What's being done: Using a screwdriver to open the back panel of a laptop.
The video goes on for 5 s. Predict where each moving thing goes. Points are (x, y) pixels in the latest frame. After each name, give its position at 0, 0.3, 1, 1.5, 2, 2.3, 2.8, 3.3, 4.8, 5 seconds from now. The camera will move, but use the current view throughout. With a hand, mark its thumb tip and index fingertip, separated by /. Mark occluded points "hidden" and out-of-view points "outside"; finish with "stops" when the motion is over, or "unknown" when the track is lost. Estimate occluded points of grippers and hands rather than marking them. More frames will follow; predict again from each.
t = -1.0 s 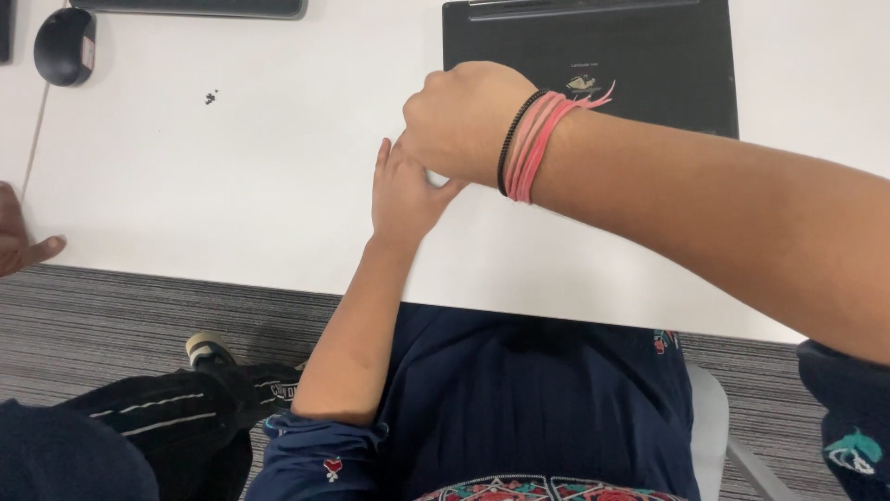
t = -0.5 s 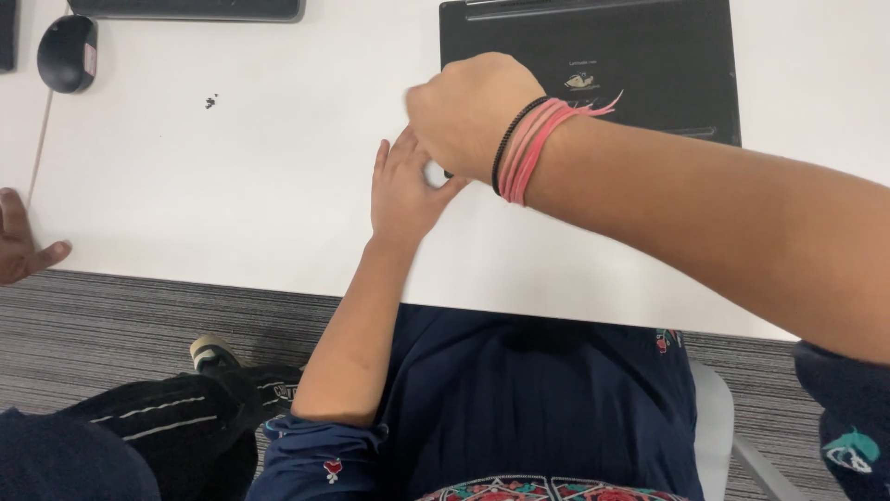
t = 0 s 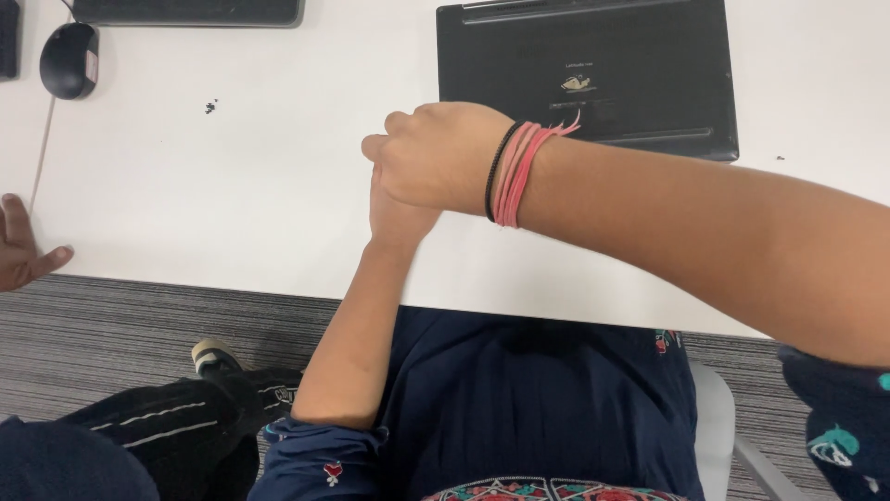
left hand: (456, 165)/(433, 137) (465, 180)/(438, 137) (462, 176)/(438, 145) (467, 181)/(438, 140) (453, 174)/(436, 141) (465, 179)/(433, 135) (465, 181)/(444, 141) (446, 170)/(436, 144) (463, 180)/(438, 135) (464, 181)/(442, 139)
right hand: (432, 177)/(422, 166) (468, 156)/(472, 146) (446, 163)/(446, 154) (467, 153)/(476, 141) (443, 168)/(432, 156) (455, 157)/(453, 143) (462, 160)/(473, 144) (433, 180)/(435, 171) (438, 171)/(465, 153) (463, 153)/(476, 140)

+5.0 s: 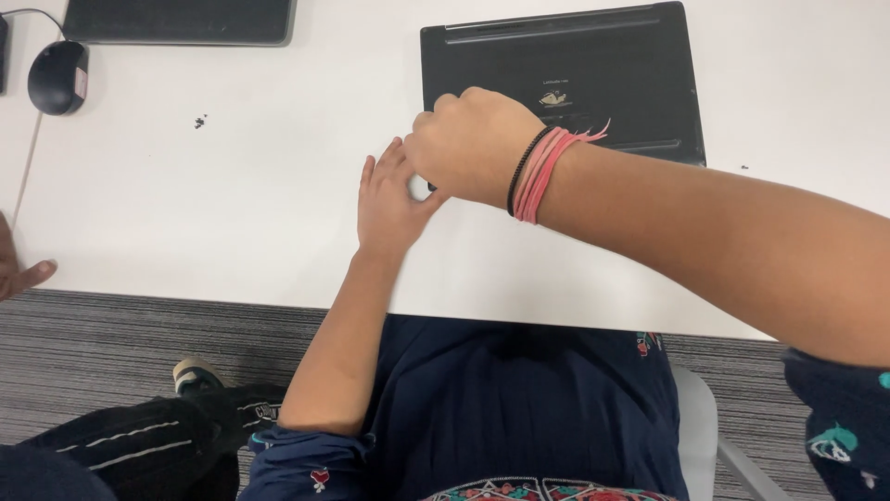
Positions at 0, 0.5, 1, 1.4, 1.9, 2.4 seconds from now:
blue-handled screwdriver: hidden hidden (434, 145) (558, 164) (557, 166) (552, 154)
left hand: (454, 190)/(432, 149) (457, 192)/(431, 149) (457, 193)/(429, 148) (444, 194)/(425, 166) (417, 192)/(415, 190) (415, 200)/(407, 201)
right hand: (452, 163)/(463, 150) (466, 169)/(477, 152) (462, 149)/(445, 136) (561, 180)/(571, 167) (563, 179)/(576, 171) (559, 170)/(569, 157)

